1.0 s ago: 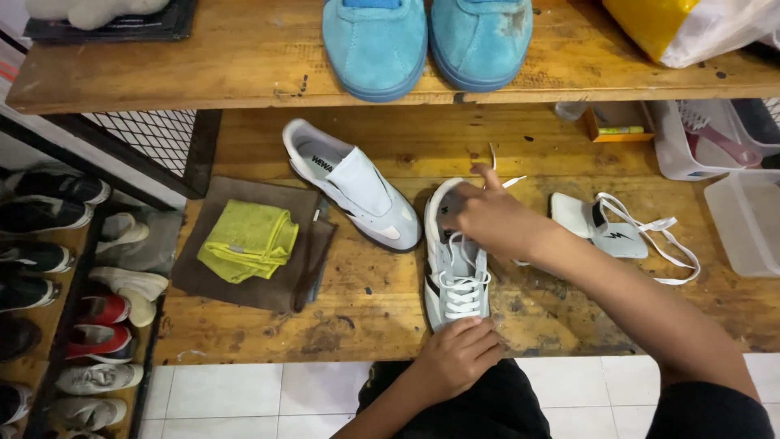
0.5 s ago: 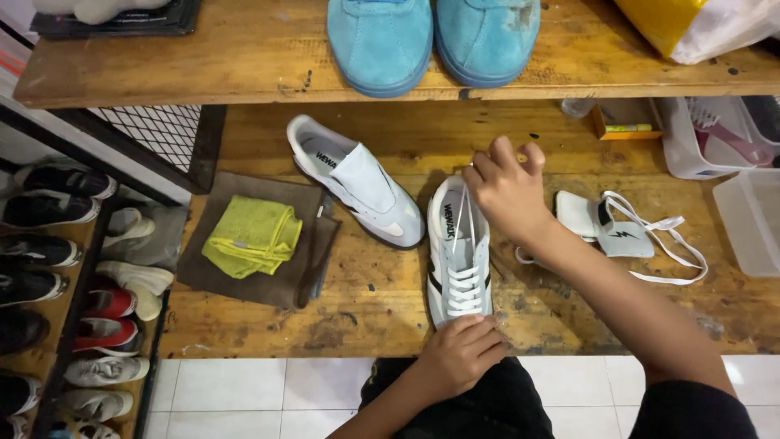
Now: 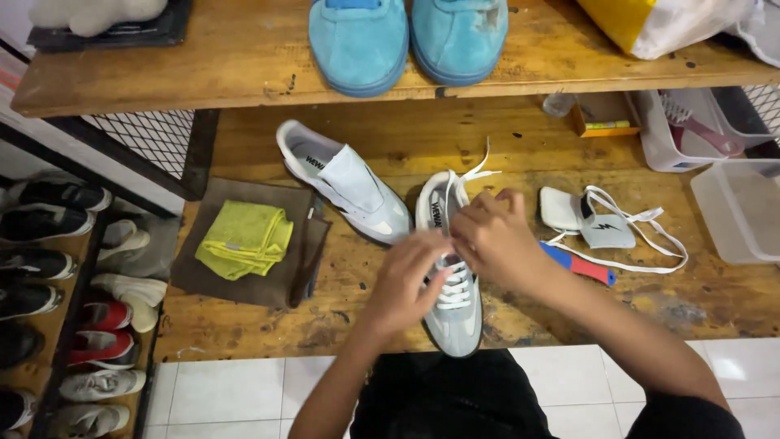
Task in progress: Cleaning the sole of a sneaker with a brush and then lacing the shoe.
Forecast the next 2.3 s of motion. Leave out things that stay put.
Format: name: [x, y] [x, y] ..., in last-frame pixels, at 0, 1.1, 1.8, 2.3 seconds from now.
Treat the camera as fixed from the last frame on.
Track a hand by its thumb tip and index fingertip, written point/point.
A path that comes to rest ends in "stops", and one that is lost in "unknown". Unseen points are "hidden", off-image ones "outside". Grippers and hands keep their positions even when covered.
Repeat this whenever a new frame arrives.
left hand: [452, 271]/[455, 256] [446, 247]/[444, 251] [456, 252]/[450, 251] [459, 246]/[454, 251]
right hand: [454, 237]/[462, 232] [459, 255]/[469, 255] [446, 238]/[443, 224] [455, 245]/[458, 236]

